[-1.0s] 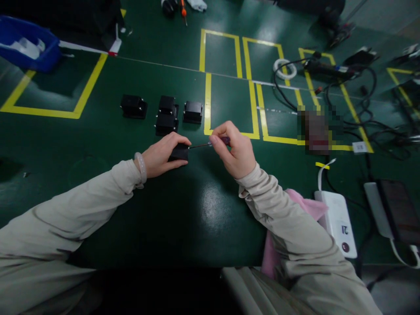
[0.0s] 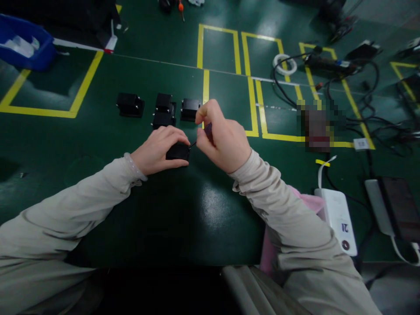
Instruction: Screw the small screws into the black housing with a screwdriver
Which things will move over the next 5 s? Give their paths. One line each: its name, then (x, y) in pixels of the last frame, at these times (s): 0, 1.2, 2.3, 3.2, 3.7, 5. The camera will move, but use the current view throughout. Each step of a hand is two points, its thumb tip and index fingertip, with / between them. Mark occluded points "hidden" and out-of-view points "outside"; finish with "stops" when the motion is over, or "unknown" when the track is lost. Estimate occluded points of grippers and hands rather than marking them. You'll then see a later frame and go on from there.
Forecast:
purple-handled screwdriver: (202, 135) (207, 131) (218, 140) (220, 131) (222, 128) (214, 131)
black housing: (178, 152) (165, 188) stops
black housing: (163, 121) (163, 121) (163, 121) (163, 121) (169, 127) (185, 145)
left hand: (188, 162)/(188, 145) (191, 143)/(188, 136) (190, 185)/(194, 182) (175, 193)/(185, 181) (168, 130)/(172, 117) (190, 150)/(193, 136)
right hand: (199, 130)/(194, 122) (198, 126)/(197, 125) (214, 125)/(221, 126) (227, 118)/(228, 126) (228, 118)/(227, 123) (210, 117)/(214, 128)

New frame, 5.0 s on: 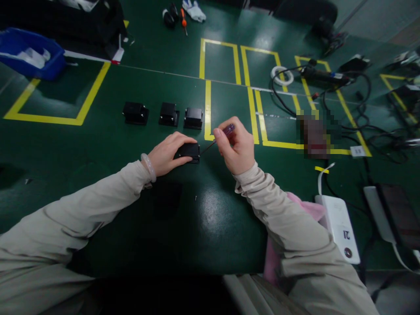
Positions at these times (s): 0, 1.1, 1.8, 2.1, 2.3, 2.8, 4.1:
purple-handled screwdriver: (217, 140) (215, 144) (219, 142) (221, 143) (224, 144) stops
right hand: (214, 127)/(217, 137) (210, 138)/(210, 140) (220, 132)/(213, 129) (220, 130)/(220, 136) (226, 132)/(225, 137) (223, 137)/(221, 146) (222, 136)/(224, 137)

